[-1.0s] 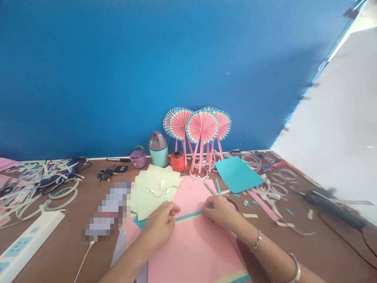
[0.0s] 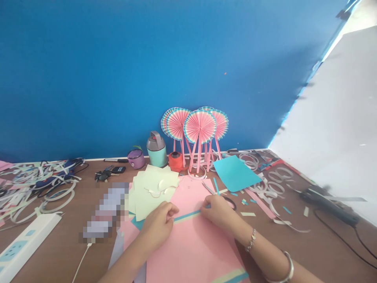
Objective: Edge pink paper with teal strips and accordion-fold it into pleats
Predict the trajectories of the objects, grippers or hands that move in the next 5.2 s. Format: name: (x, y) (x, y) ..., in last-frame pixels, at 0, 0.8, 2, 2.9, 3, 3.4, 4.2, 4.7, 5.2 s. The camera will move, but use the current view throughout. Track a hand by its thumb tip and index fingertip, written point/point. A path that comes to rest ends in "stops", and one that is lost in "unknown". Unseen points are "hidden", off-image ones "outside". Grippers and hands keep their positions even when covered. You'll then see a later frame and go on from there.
pink paper sheet with teal and yellow edge strips: (193, 251) (194, 250) (195, 247) (198, 234) (196, 231) (192, 226) stops
black-handled scissors: (219, 196) (219, 196) (219, 196) (219, 196) (226, 195) (225, 194) (232, 196) (236, 199) (230, 197)
left hand: (167, 221)/(178, 215) (166, 221)/(177, 214) (166, 221)/(177, 216) (172, 215)/(173, 219) (173, 214)/(173, 218) (172, 210)/(171, 215) stops
right hand: (207, 211)/(205, 212) (213, 210)/(213, 212) (207, 201)/(218, 212) (230, 196)/(228, 193) (233, 199)/(226, 193) (235, 199)/(224, 193) (242, 202)/(231, 198) (230, 202)/(217, 195) (234, 203)/(218, 196)

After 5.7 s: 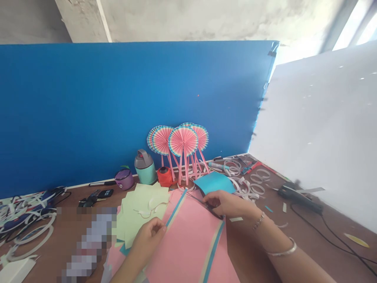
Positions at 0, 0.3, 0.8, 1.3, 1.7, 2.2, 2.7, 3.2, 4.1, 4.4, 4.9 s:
pink paper sheet with teal and yellow edge strips: (185, 241) (184, 242) (184, 242) (184, 243) (183, 240) (175, 232) (165, 229) stops
black-handled scissors: (207, 206) (206, 206) (205, 205) (205, 205) (216, 199) (214, 202) (212, 200) stops
left hand: (166, 227)/(163, 234) (166, 228)/(163, 234) (166, 228)/(163, 234) (166, 228)/(163, 234) (165, 226)/(163, 231) (158, 216)/(156, 222) (151, 213)/(149, 218) stops
right hand: (220, 213)/(204, 209) (218, 213)/(202, 209) (219, 212)/(201, 210) (218, 212)/(203, 210) (227, 203)/(220, 199) (223, 205)/(211, 200) (219, 207)/(211, 198) (223, 207)/(209, 201) (221, 206)/(209, 201) (221, 206)/(210, 202) (222, 203)/(213, 198)

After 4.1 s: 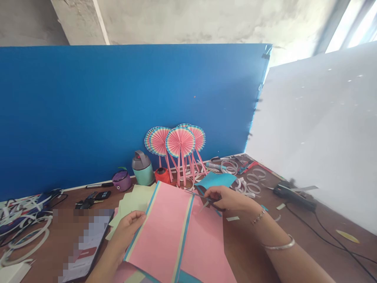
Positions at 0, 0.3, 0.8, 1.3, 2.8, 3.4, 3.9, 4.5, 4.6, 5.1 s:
pink paper sheet with teal and yellow edge strips: (163, 230) (163, 230) (162, 228) (161, 218) (176, 216) (171, 204) stops
black-handled scissors: (208, 200) (208, 200) (210, 198) (215, 197) (219, 205) stops
left hand: (150, 214)/(147, 220) (150, 214)/(147, 220) (148, 214)/(146, 218) (145, 210)/(144, 214) (153, 218)/(149, 219) (167, 244)/(172, 232) (165, 242)/(167, 236) (165, 236)/(165, 239) (165, 235)/(165, 241) (161, 244)/(161, 243)
right hand: (218, 206)/(206, 201) (218, 206)/(207, 202) (219, 203)/(210, 198) (226, 202)/(220, 202) (200, 215)/(189, 214) (197, 210)/(189, 211) (196, 211)/(186, 214) (198, 228)/(189, 230) (197, 227)/(187, 223) (200, 221)/(197, 224)

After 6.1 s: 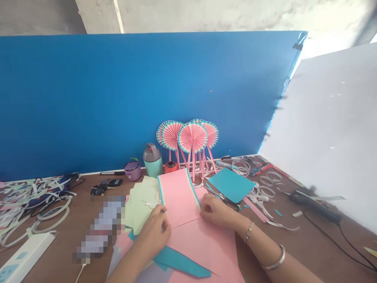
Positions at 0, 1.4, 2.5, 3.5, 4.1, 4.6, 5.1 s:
left hand: (164, 225)/(164, 231) (163, 228)/(175, 230) (175, 222)/(174, 229) (173, 223)/(176, 222) (167, 226)/(171, 224) (154, 229)/(166, 220) (173, 233)/(185, 226)
right hand: (205, 212)/(208, 214) (205, 213)/(206, 218) (194, 215)/(196, 220) (191, 218)/(196, 209) (203, 213)/(204, 200) (206, 212)/(207, 201) (205, 212)/(207, 201)

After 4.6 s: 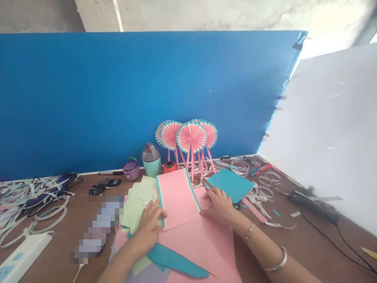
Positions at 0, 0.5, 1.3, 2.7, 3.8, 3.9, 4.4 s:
pink paper sheet with teal and yellow edge strips: (178, 197) (177, 197) (179, 196) (179, 197) (178, 198) (175, 195) (149, 175)
left hand: (152, 229)/(164, 220) (172, 233)/(183, 226) (160, 229)/(166, 234) (158, 210)/(159, 212) (178, 225)/(178, 233) (180, 225)/(177, 232) (142, 216)/(147, 223)
right hand: (204, 212)/(205, 201) (204, 211)/(206, 200) (204, 211)/(206, 200) (193, 220)/(194, 221) (194, 212)/(190, 216) (191, 217)/(186, 221) (190, 220)/(177, 209)

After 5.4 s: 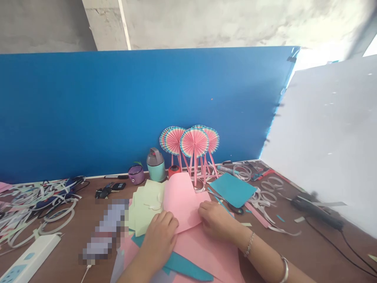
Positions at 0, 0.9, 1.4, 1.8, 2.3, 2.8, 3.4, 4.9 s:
left hand: (171, 232)/(177, 233) (174, 229)/(175, 239) (169, 227)/(169, 234) (167, 226)/(167, 231) (166, 227)/(167, 232) (166, 229)/(175, 223) (168, 234)/(182, 234) (153, 247)/(163, 252)
right hand: (209, 221)/(206, 223) (201, 224)/(201, 232) (204, 221)/(209, 223) (205, 218)/(210, 218) (205, 219)/(210, 219) (206, 219)/(206, 218) (209, 230)/(203, 235) (200, 223)/(207, 215)

